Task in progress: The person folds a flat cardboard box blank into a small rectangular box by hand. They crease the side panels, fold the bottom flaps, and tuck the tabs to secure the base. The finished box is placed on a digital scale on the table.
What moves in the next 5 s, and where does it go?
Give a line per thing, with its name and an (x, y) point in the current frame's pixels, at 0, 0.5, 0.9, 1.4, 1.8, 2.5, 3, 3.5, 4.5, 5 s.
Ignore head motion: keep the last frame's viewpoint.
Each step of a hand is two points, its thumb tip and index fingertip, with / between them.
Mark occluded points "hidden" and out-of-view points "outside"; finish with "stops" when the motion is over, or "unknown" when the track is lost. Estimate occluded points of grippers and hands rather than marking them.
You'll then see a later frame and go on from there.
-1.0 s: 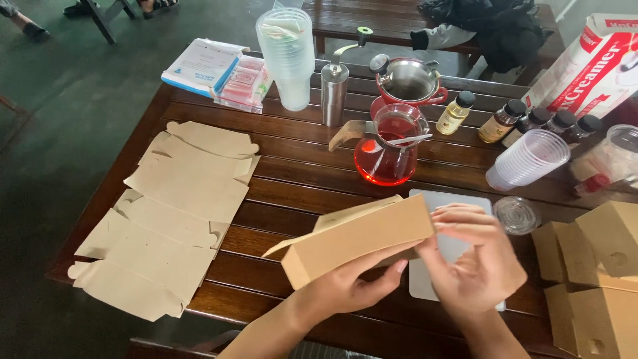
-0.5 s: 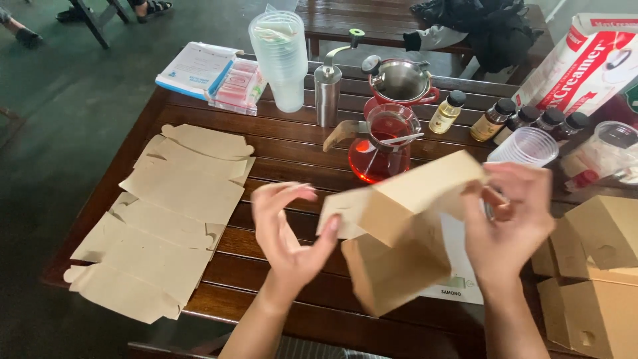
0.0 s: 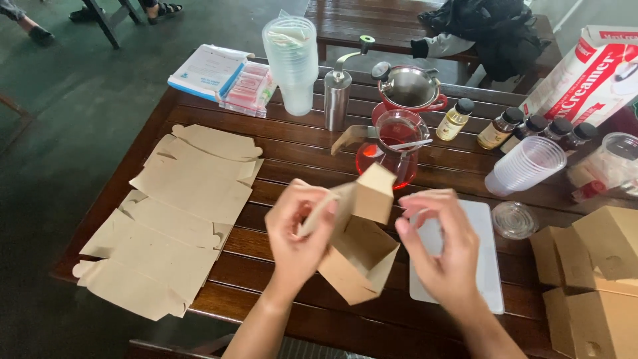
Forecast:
brown cardboard clamshell box: (357, 234) (371, 238) (372, 239) (382, 239) (385, 241) (392, 251) (391, 250) (365, 221) (379, 215) (379, 208)
left hand: (333, 204)/(334, 204) (359, 228)/(358, 229) (364, 232)/(367, 226) (369, 230)/(372, 226) (378, 236)/(370, 238) (383, 241)/(374, 244) (384, 239)/(386, 216) (321, 191)/(320, 164) (332, 192)/(334, 182) (342, 200)/(341, 173)
right hand: (403, 218)/(405, 205) (392, 236)/(395, 233) (398, 233)/(402, 224) (391, 234)/(392, 230) (388, 236)/(389, 243) (385, 244)/(379, 250) (382, 236)/(378, 261) (384, 255)/(375, 249) (421, 214)/(460, 198) (400, 212)/(410, 186)

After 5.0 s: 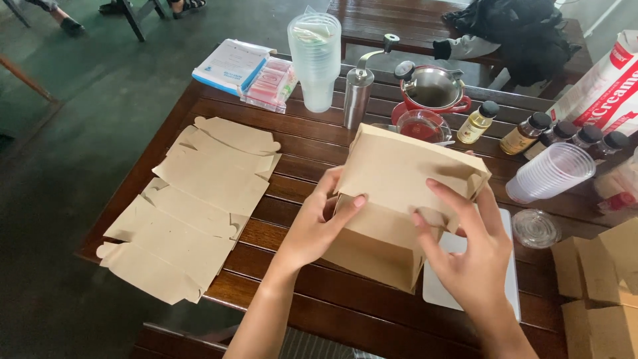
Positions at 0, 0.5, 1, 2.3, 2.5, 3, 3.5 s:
brown cardboard clamshell box: (399, 206) (388, 203) (372, 203) (321, 193) stops
white digital scale: (470, 261) (470, 261) (470, 261) (470, 261) (476, 257) (467, 264) (428, 264)
left hand: (362, 197)/(360, 170) (355, 195)/(341, 153) (339, 190)/(333, 154) (307, 174)/(309, 157) (346, 193)/(356, 179) (444, 318)/(442, 276) (447, 316)/(437, 267)
right hand: (419, 213)/(432, 186) (406, 222)/(407, 204) (397, 236)/(397, 202) (477, 240)/(490, 209) (474, 241)/(491, 207) (461, 248)/(475, 209) (426, 247)/(445, 218)

